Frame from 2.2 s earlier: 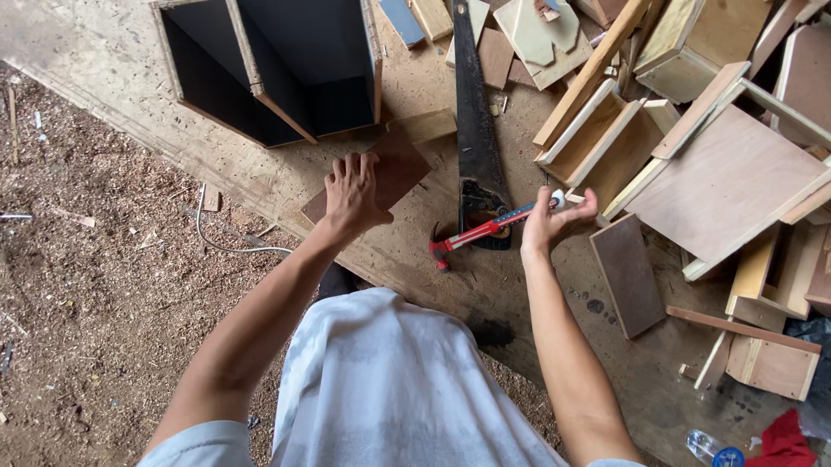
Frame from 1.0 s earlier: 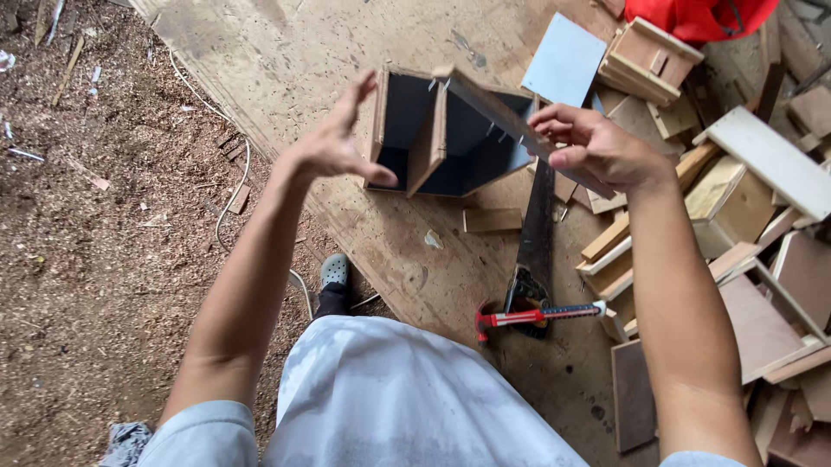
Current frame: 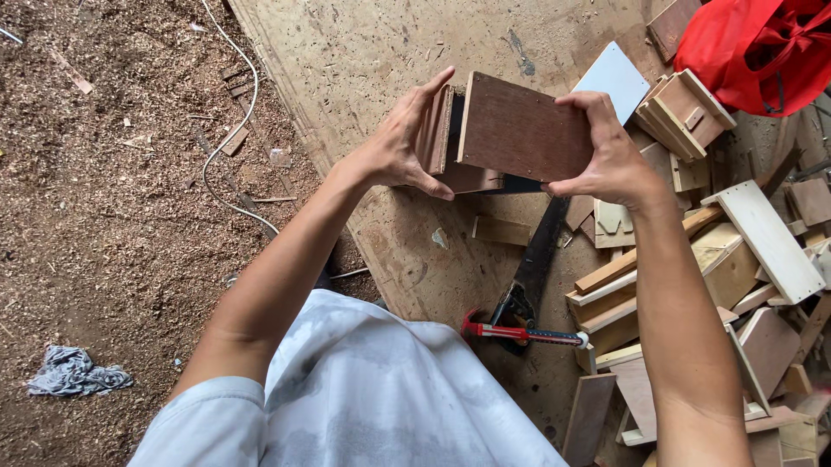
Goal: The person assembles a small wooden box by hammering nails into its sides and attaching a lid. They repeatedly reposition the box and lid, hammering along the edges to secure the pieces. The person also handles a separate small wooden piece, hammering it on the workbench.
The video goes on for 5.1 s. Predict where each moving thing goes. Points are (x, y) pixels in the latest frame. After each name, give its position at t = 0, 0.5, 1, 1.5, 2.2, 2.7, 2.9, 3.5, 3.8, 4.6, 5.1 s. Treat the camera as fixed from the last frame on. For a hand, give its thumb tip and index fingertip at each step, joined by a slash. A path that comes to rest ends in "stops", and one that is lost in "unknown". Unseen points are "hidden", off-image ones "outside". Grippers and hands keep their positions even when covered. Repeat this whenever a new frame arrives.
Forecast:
left hand: (448, 201)/(445, 70) (453, 200)/(448, 73) (451, 193)/(447, 81) (454, 190)/(447, 80) (458, 149)/(444, 82) (460, 183)/(444, 81) (460, 201)/(446, 85) (462, 192)/(448, 85) (461, 189)/(449, 88) (456, 190)/(452, 81) (461, 175)/(448, 90)
right hand: (553, 196)/(560, 103) (536, 197)/(541, 86) (526, 187)/(532, 86) (527, 188)/(528, 82) (520, 192)/(522, 75) (515, 187)/(501, 79) (524, 189)/(503, 83) (522, 191)/(500, 83) (525, 187)/(501, 86) (522, 184)/(508, 82) (526, 183)/(512, 83)

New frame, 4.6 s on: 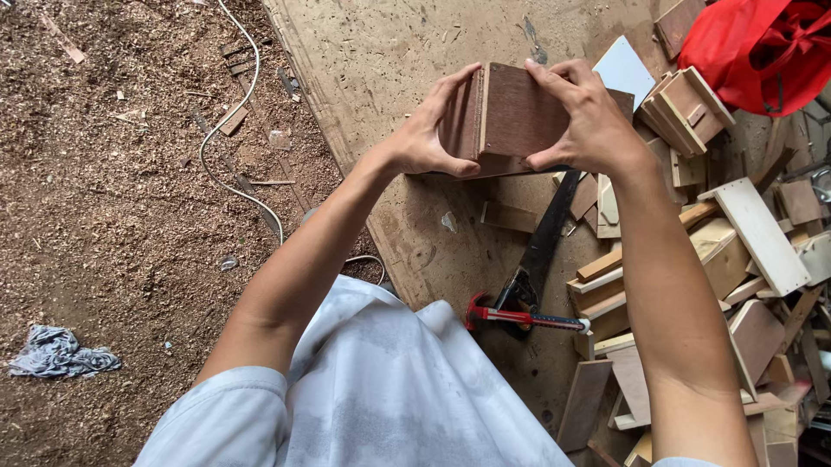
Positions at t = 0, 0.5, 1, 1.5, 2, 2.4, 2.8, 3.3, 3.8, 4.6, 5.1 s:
wooden box with divider and dark interior: (470, 140) (479, 153) (499, 158) (499, 162) (500, 161) (498, 161) (498, 161) (495, 159) (481, 156) (469, 147) (464, 150)
left hand: (473, 174)/(475, 64) (478, 160)/(471, 72) (482, 154)/(474, 138) (471, 150)/(474, 145) (483, 156)/(474, 157) (478, 155)/(471, 149) (477, 155)/(472, 151) (469, 145)/(464, 146) (461, 130)/(441, 57) (471, 166)/(473, 66) (484, 132)/(465, 67)
right hand: (535, 173)/(529, 70) (539, 172)/(533, 70) (535, 165)/(538, 62) (534, 166)/(536, 61) (531, 166)/(536, 59) (529, 165)/(535, 59) (530, 165)/(535, 59) (528, 166)/(532, 58) (527, 164)/(526, 55) (506, 167)/(493, 67) (492, 173)/(495, 51)

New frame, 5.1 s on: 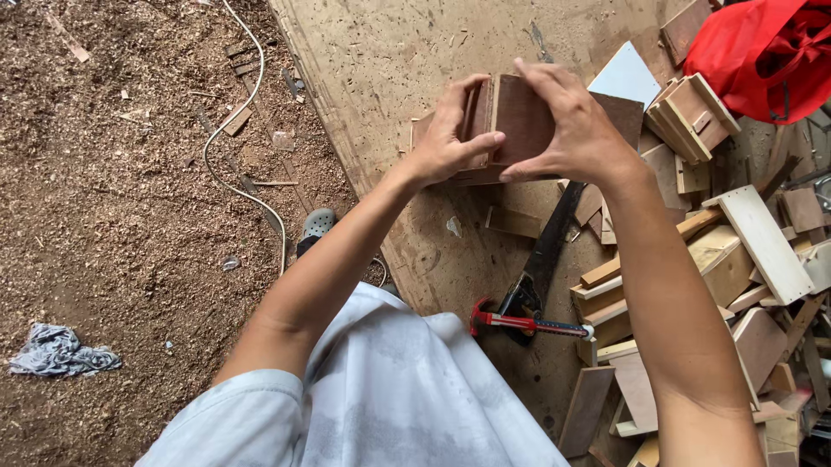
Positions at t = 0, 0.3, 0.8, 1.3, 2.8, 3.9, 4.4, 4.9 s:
plywood lid panel, brown with a blue-grey face: (545, 122) (547, 124) (555, 118) (565, 145) (614, 123) (625, 111) (732, 187) (462, 225)
wooden box with divider and dark interior: (480, 158) (483, 155) (477, 160) (478, 167) (516, 156) (522, 158) (508, 114) (508, 53)
left hand: (502, 141)/(485, 75) (495, 128)/(492, 80) (505, 121)/(498, 83) (502, 133)/(498, 97) (496, 87)/(496, 65) (487, 179)/(514, 84) (482, 118)/(486, 42) (523, 71)/outside
right hand: (508, 183)/(518, 61) (516, 178)/(523, 78) (510, 183)/(515, 70) (599, 137)/(645, 106) (623, 130)/(612, 123) (640, 112)/(635, 108) (709, 217)/(701, 218) (469, 236)/(465, 234)

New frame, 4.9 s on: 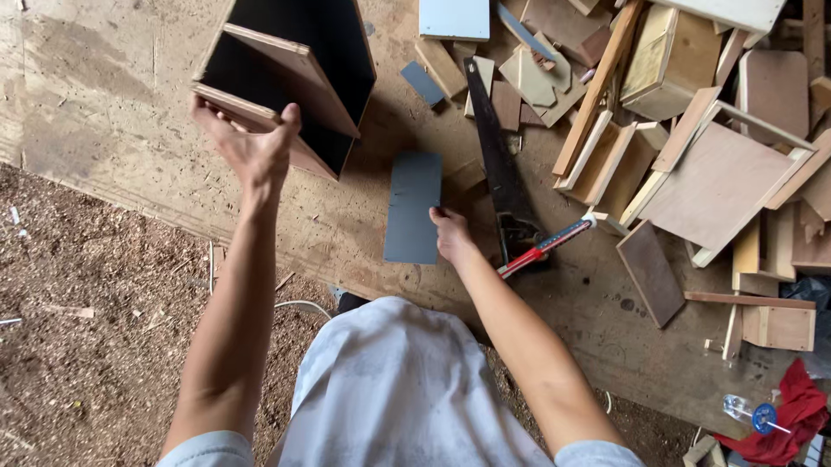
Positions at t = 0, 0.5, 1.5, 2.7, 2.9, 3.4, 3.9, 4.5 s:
plywood lid panel, brown with a blue-grey face: (413, 208) (404, 207) (406, 192) (426, 172) (431, 172) (417, 180) (419, 178) (424, 195)
wooden box with divider and dark interior: (288, 75) (327, 73) (358, 97) stops
red claw hammer: (539, 250) (539, 250) (516, 252) (498, 209) (509, 220) (517, 231) (512, 230) (526, 227)
small tan wood block: (462, 179) (462, 179) (462, 179) (447, 198) stops
left hand: (287, 100)/(205, 79) (343, 127)/(262, 83) (423, 237)/(371, 204) (426, 216)/(409, 181) (416, 217)/(409, 191) (429, 214)/(421, 188) (422, 206)/(422, 185) (401, 194)/(422, 170)
right hand: (430, 207)/(427, 207) (461, 218)/(464, 215) (524, 268)/(529, 261) (488, 209)/(493, 215) (497, 222)/(501, 225) (505, 233)/(503, 229) (502, 235)/(501, 231) (515, 230)/(515, 231)

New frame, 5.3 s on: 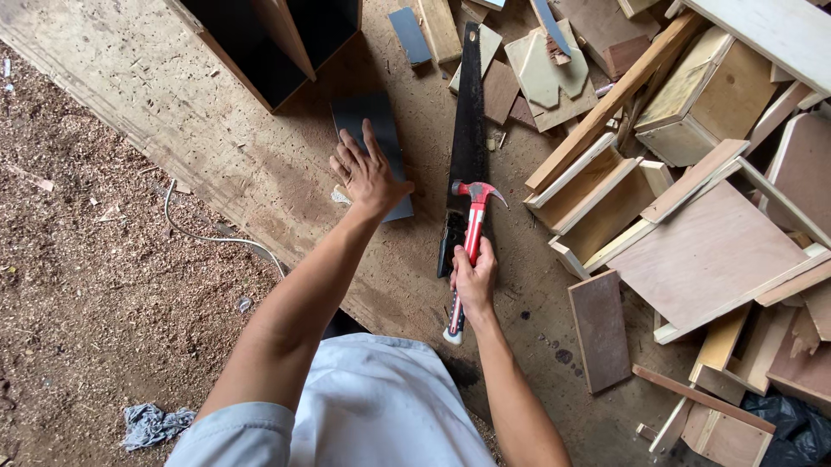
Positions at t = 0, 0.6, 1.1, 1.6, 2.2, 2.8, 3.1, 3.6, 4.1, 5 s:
plywood lid panel, brown with a blue-grey face: (373, 149) (369, 185) (350, 188) (347, 191) (348, 191) (346, 189) (346, 190) (347, 190) (366, 188) (389, 185)
red claw hammer: (470, 245) (463, 244) (448, 232) (439, 219) (441, 218) (433, 216) (430, 213) (438, 219) (453, 227) (450, 226)
left hand: (413, 190)/(359, 120) (360, 246)/(360, 161) (401, 229)/(399, 170) (402, 228)/(402, 170) (403, 228)/(401, 171) (401, 232)/(402, 172) (402, 230)/(401, 171) (401, 228)/(401, 172) (368, 244)/(312, 188) (343, 178)/(374, 124)
right hand: (457, 246)/(461, 238) (450, 245)/(453, 242) (440, 230)/(443, 226) (433, 222)/(442, 202) (435, 221)/(448, 200) (431, 223)/(441, 201) (428, 226)/(437, 204) (432, 223)/(444, 202) (447, 230)/(447, 225) (445, 228)/(442, 229)

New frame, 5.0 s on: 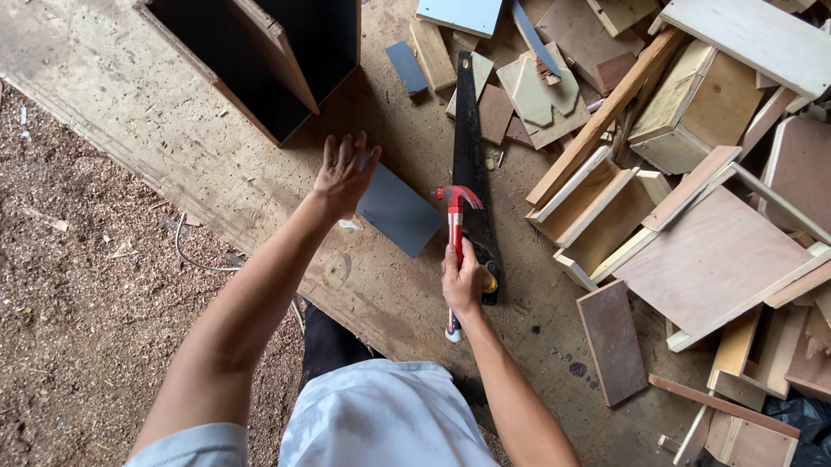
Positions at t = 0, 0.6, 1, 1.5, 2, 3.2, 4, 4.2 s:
plywood lid panel, brown with a blue-grey face: (392, 205) (390, 196) (393, 196) (395, 198) (382, 194) (379, 189) (380, 192) (384, 205)
red claw hammer: (454, 244) (422, 230) (415, 226) (446, 213) (439, 239) (434, 218) (440, 223) (432, 241)
left hand: (347, 200)/(377, 147) (381, 204)/(381, 180) (384, 205)/(381, 178) (390, 204)/(386, 178) (409, 252)/(398, 216) (412, 253)/(402, 206) (414, 245)/(399, 213) (395, 240)/(360, 220)
right hand: (449, 245)/(446, 246) (424, 224)/(415, 219) (416, 219)/(408, 217) (429, 204)/(434, 214) (425, 236)/(435, 240) (432, 223)/(435, 232) (423, 221)/(431, 222) (413, 240)/(417, 239)

